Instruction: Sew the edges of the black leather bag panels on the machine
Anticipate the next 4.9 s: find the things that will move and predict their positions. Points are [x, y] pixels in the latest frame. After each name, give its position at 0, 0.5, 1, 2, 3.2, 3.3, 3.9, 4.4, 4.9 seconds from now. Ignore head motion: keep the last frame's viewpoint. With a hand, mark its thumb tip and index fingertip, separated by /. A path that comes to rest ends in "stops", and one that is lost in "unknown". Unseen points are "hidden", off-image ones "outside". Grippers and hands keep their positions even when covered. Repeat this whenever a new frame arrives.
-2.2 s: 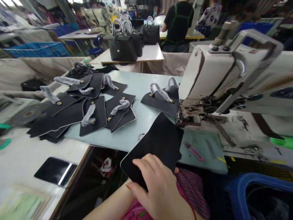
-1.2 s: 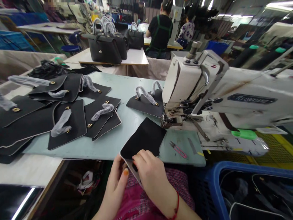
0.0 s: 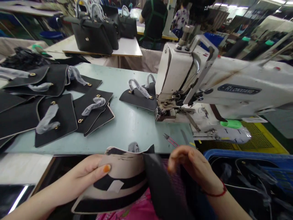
black leather bag panel with wrapped handle: [133, 180] [141, 179] [142, 175] [141, 167] [142, 167] [141, 167] [141, 169] [138, 174] [139, 179]
left hand: [111, 169]/[112, 179] [119, 163]/[114, 151] [122, 163]/[119, 168] [129, 163]/[128, 166] [135, 160]/[136, 170] [136, 160]/[137, 169] [139, 166]/[138, 174] [141, 165]/[140, 171] [135, 161]/[133, 172]
right hand: [181, 150]/[167, 155] [156, 156]/[150, 155] [156, 163]/[150, 161] [145, 161]/[139, 155] [145, 155]/[140, 158] [145, 156]/[139, 157] [145, 158]/[140, 163] [142, 162]/[138, 167] [144, 160]/[145, 168]

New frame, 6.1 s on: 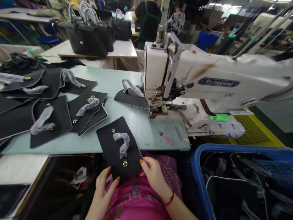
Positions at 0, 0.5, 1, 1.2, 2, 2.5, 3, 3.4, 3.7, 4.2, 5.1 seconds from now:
black leather bag panel with wrapped handle: [120, 149] [130, 128] [119, 93] [134, 101] [138, 111] [138, 111] [137, 109] [136, 109] [136, 108] [134, 103] [125, 114]
left hand: [117, 175]/[113, 165] [126, 141]/[134, 142] [133, 115]/[129, 113] [139, 110]/[137, 110] [143, 107]/[141, 105] [143, 106]/[143, 105] [143, 113]/[143, 112] stops
right hand: [140, 160]/[136, 164] [139, 145]/[136, 156] [141, 119]/[140, 128] [145, 113]/[143, 121] [150, 111]/[145, 120] [149, 112]/[145, 121] [149, 112]/[146, 120] [147, 113]/[141, 120] [147, 111]/[141, 119] [147, 111]/[142, 119] [152, 112]/[154, 122]

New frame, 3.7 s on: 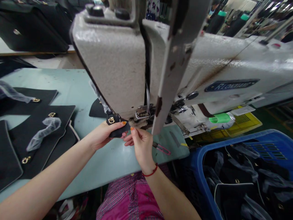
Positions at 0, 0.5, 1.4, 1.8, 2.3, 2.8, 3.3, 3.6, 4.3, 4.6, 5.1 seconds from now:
black leather bag panel with wrapped handle: [117, 123] [113, 118] [101, 138] [104, 142] [106, 146] [106, 146] [106, 146] [106, 146] [107, 141] [104, 140] [96, 147]
black leather bag panel with wrapped handle: [97, 109] [97, 109] [97, 109] [97, 109] [104, 115] [96, 100] [100, 96] [106, 47] hidden hidden hidden
pink thread snips: [162, 149] [162, 149] [159, 146] [157, 144] [164, 145] [139, 142] [127, 130] [163, 150] [163, 138] stops
right hand: [132, 127]/[126, 138] [132, 127]/[126, 139] [139, 127]/[144, 142] [157, 139]/[155, 138] [165, 145]/[162, 145] [136, 145]/[137, 146] [129, 133]/[129, 136] [159, 153]/[158, 146] [140, 137]/[143, 144] [140, 138]/[141, 146] [139, 137]/[141, 147]

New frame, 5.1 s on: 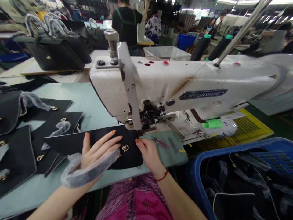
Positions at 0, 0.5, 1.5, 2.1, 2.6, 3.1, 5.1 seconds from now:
black leather bag panel with wrapped handle: [98, 149] [102, 149] [98, 143] [97, 144] [96, 143] [96, 141] [108, 132]
left hand: [112, 149]/[119, 142] [117, 152]/[119, 147] [117, 145]/[119, 140] [116, 141]/[118, 132] [114, 140]/[119, 130] [115, 141]/[118, 134] unknown
right hand: [136, 140]/[138, 150] [136, 140]/[140, 151] [135, 138]/[140, 149] [135, 149]/[133, 159] [134, 149]/[132, 159] [134, 150]/[134, 162] [132, 130]/[133, 141]

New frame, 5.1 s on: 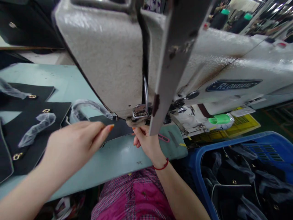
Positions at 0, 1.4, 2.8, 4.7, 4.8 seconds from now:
black leather bag panel with wrapped handle: [103, 127] [96, 135] [96, 137] [131, 182] [134, 181]
right hand: [133, 125]/[134, 137] [137, 131]/[136, 139] [139, 147]/[135, 153] [132, 133]/[136, 143] [133, 133]/[137, 142]

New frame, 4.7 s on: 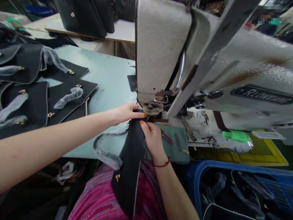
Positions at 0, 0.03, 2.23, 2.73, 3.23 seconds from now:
black leather bag panel with wrapped handle: [130, 165] [133, 165] [132, 157] [131, 146] [132, 138]
left hand: [146, 117]/[146, 114] [146, 117]/[146, 114] [139, 127]/[136, 126] [139, 118]/[138, 117] [141, 109]/[138, 104]
right hand: [142, 122]/[143, 133] [143, 123]/[144, 133] [144, 141]/[147, 155] [144, 130]/[148, 143] [145, 120]/[143, 131]

